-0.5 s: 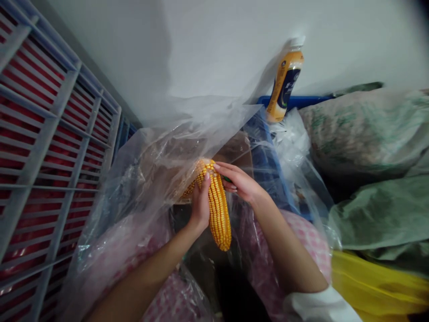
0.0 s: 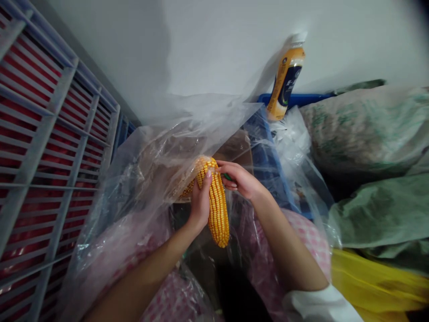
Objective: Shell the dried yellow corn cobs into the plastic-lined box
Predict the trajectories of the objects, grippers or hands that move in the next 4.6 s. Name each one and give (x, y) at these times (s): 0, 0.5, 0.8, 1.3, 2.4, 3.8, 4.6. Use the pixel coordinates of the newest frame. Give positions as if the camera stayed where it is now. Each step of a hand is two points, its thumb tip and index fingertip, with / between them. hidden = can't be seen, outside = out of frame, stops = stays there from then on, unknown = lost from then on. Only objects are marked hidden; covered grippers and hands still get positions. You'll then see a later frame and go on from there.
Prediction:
right hand: (217, 171)/(206, 167) (219, 163)/(218, 169) (221, 167)/(221, 167) (219, 167)/(219, 170) (223, 164)/(224, 169) (219, 168)/(214, 164) (218, 167)/(214, 161)

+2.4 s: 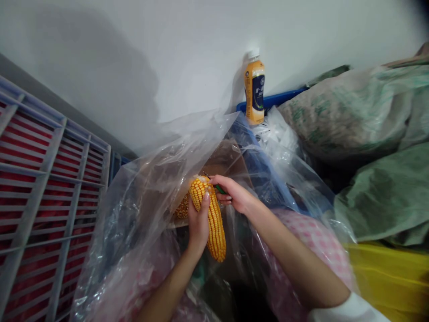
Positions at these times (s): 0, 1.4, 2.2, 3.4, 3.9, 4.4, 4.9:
green-handled metal pick: (219, 188) (218, 191) (215, 187) (210, 177) (208, 178) (210, 180) (219, 191)
right hand: (210, 182)/(212, 187) (207, 186)/(203, 184) (206, 186)/(203, 180) (204, 180)/(199, 177) stops

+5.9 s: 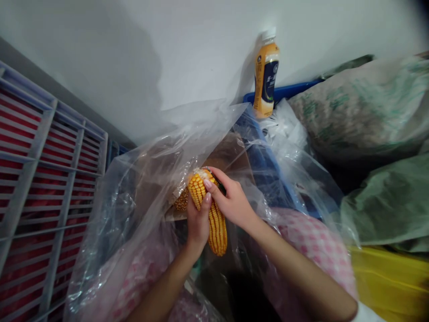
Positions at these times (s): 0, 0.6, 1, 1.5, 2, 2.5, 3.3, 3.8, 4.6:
dried yellow corn cob: (212, 214) (215, 216) (211, 215) (214, 214) (210, 215) (213, 216) (211, 216) (213, 217) (213, 223)
green-handled metal pick: (219, 183) (223, 184) (218, 178) (217, 169) (217, 177) (217, 171) (220, 172) (222, 173) (223, 175)
left hand: (207, 193)/(203, 184) (208, 191)/(209, 186) (202, 191)/(204, 184) (211, 193)/(209, 182) (196, 188)/(205, 181) (208, 192)/(210, 180) (202, 189)/(213, 187) unknown
right hand: (205, 181)/(201, 169) (215, 168)/(201, 175) (205, 180)/(198, 167) (211, 172)/(202, 171) (205, 179)/(200, 166) (208, 176)/(204, 172) (210, 178)/(205, 170) (211, 173)/(208, 175) (207, 176)/(206, 174)

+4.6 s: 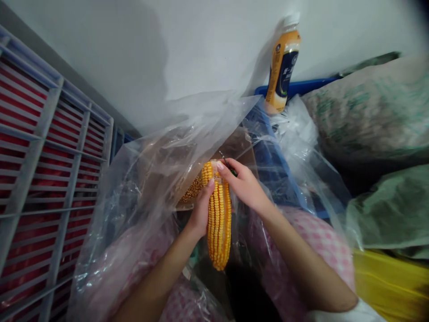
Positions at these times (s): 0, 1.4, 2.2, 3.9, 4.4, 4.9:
dried yellow corn cob: (218, 215) (209, 221) (211, 217) (216, 225) (212, 218) (214, 226)
green-handled metal pick: (231, 168) (232, 176) (233, 177) (226, 186) hidden hidden
left hand: (214, 179)/(223, 181) (208, 177)/(227, 197) (210, 177)/(228, 194) (207, 180)/(225, 187) (176, 160)/(179, 156) (109, 87)/(96, 76)
right hand: (215, 168)/(213, 166) (222, 165)/(222, 167) (226, 170)/(212, 161) (212, 164)/(211, 180) (202, 181)/(200, 178) (199, 192)/(196, 182)

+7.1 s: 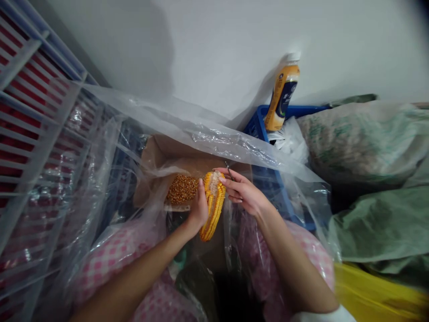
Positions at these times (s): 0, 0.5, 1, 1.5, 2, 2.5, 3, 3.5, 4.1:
dried yellow corn cob: (213, 206) (212, 203) (213, 205) (201, 190) (211, 193) (216, 194) (216, 195) (217, 190) (216, 187)
green-handled metal pick: (229, 174) (229, 175) (230, 171) (215, 186) hidden hidden hidden hidden hidden
right hand: (220, 180)/(216, 172) (221, 182)/(216, 173) (223, 172)/(217, 168) (197, 198)/(207, 181) (199, 196)/(212, 192) (204, 198)/(213, 192) (204, 199)/(217, 195) (207, 200)/(219, 193) (210, 200)/(223, 191)

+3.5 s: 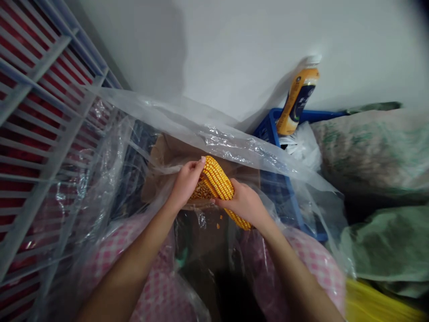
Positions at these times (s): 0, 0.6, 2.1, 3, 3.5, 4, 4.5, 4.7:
left hand: (202, 158)/(205, 167) (203, 161)/(208, 167) (203, 162)/(206, 165) (202, 160)/(207, 165) (211, 165)/(210, 165) (208, 165)/(210, 166) (205, 165)/(207, 169) (204, 166)/(206, 170)

